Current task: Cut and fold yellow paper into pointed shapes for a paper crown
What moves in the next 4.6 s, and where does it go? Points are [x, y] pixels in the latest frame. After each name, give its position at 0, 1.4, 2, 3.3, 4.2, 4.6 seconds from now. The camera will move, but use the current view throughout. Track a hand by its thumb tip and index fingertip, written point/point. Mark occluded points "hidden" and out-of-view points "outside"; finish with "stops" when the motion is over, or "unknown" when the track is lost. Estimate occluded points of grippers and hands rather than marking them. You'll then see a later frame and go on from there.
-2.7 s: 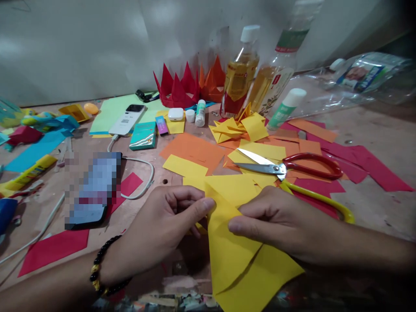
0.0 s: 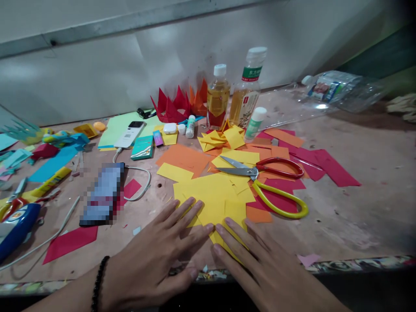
folded yellow paper sheet: [218, 221] [219, 221] [207, 214] [218, 216] [217, 218] [209, 218]
left hand: [193, 265]/[214, 225] [194, 278]/[209, 219] [193, 279]/[208, 217] [193, 268]/[206, 216] [194, 272]/[207, 217] [195, 273]/[207, 215]
right hand: [232, 275]/[213, 245] [241, 274]/[217, 248] [203, 296]/[207, 222] [242, 280]/[213, 258] [221, 308]/[220, 259] [214, 276]/[212, 222]

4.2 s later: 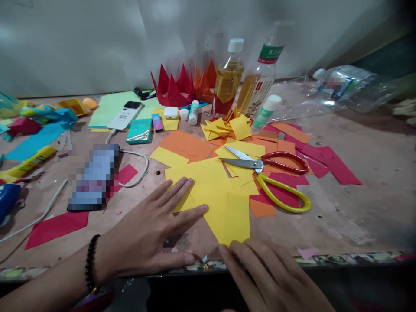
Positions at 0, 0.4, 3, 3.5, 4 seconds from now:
folded yellow paper sheet: [220, 210] [212, 209] [207, 220] stops
left hand: [193, 262]/[209, 208] [194, 263]/[209, 206] [187, 277]/[206, 219] [190, 264]/[202, 202] [190, 258]/[201, 204]
right hand: [224, 301]/[221, 250] [216, 268]/[215, 214] [225, 210]/[220, 219] [223, 210]/[214, 212] [212, 211]/[200, 178]

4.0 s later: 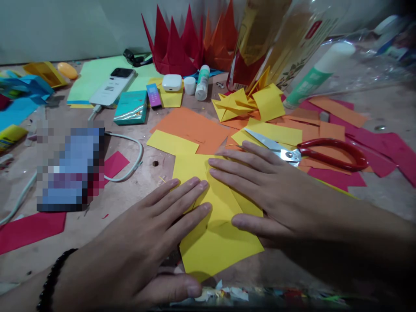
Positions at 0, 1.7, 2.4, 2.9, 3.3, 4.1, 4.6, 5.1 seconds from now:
folded yellow paper sheet: [219, 228] [218, 229] [216, 201] [217, 201] [217, 199] [229, 220] [220, 218] [224, 208]
left hand: [199, 284]/[214, 209] [201, 297]/[212, 237] [198, 226]/[191, 228] [188, 220]/[200, 210] [201, 240]/[209, 231] [201, 191]/[170, 213] [185, 156]/[178, 195] [186, 166]/[178, 206]
right hand: [229, 220]/[211, 172] [251, 230]/[249, 227] [231, 216]/[251, 214] [227, 216]/[245, 205] [253, 214]/[236, 225] [235, 191]/[252, 198] [229, 192]/[240, 198] [225, 191]/[233, 198]

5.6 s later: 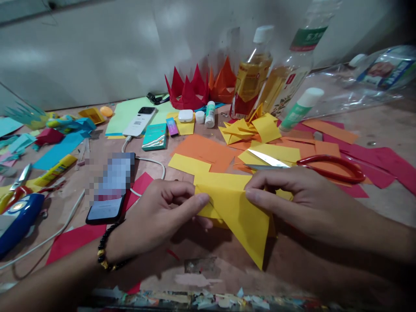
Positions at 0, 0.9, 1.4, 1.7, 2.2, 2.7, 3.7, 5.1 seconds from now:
folded yellow paper sheet: [237, 210] [236, 244] [237, 251] [223, 223] [222, 233] [238, 232] [250, 247] [222, 217]
left hand: [216, 194]/[207, 219] [225, 215]/[214, 233] [230, 226]/[213, 245] [223, 200]/[213, 215] [229, 215]/[215, 216] [229, 219]/[213, 238] [225, 212]/[210, 238] [217, 202]/[207, 215]
right hand: [242, 199]/[250, 208] [235, 204]/[251, 224] [237, 204]/[252, 225] [230, 223]/[241, 221] [230, 216]/[252, 229] [234, 208]/[232, 207] [230, 224]/[246, 239] [232, 209]/[254, 221]

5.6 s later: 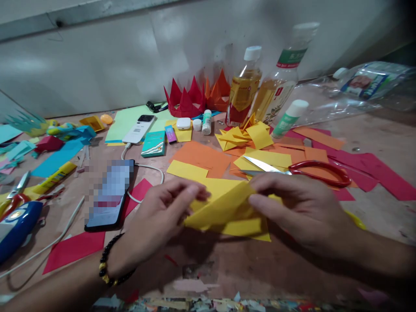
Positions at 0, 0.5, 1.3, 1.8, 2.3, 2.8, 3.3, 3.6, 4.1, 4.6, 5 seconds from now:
folded yellow paper sheet: [222, 206] [220, 187] [237, 177] [222, 195] [227, 197] [228, 198] [230, 211] [228, 203] [215, 214] [207, 204] [211, 301]
scissors with red and yellow handles: [287, 172] [287, 172] [287, 172] [287, 172] [287, 172] [287, 172] [287, 172] [287, 172] [287, 172] [296, 178] [301, 181]
left hand: [202, 188]/[201, 200] [211, 192]/[209, 217] [215, 215]/[222, 206] [223, 219]/[227, 239] [195, 182]/[197, 207] [223, 218]/[221, 231] [188, 179]/[193, 205] [218, 226]/[221, 218] [214, 219]/[220, 228] [210, 203]/[217, 215] [233, 295]/[239, 254]

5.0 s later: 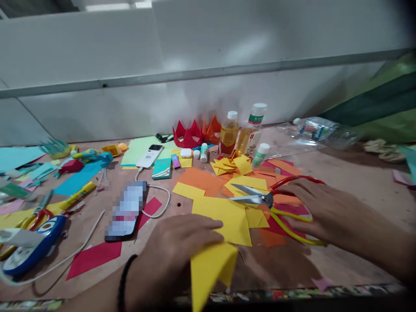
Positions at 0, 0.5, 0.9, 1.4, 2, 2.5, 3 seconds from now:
folded yellow paper sheet: [209, 267] outside outside outside outside outside outside
scissors with red and yellow handles: [268, 199] [293, 266] outside outside outside outside outside
left hand: [221, 261]/[225, 241] outside/[245, 301] outside/[254, 302] outside [227, 311]/[199, 271] outside outside

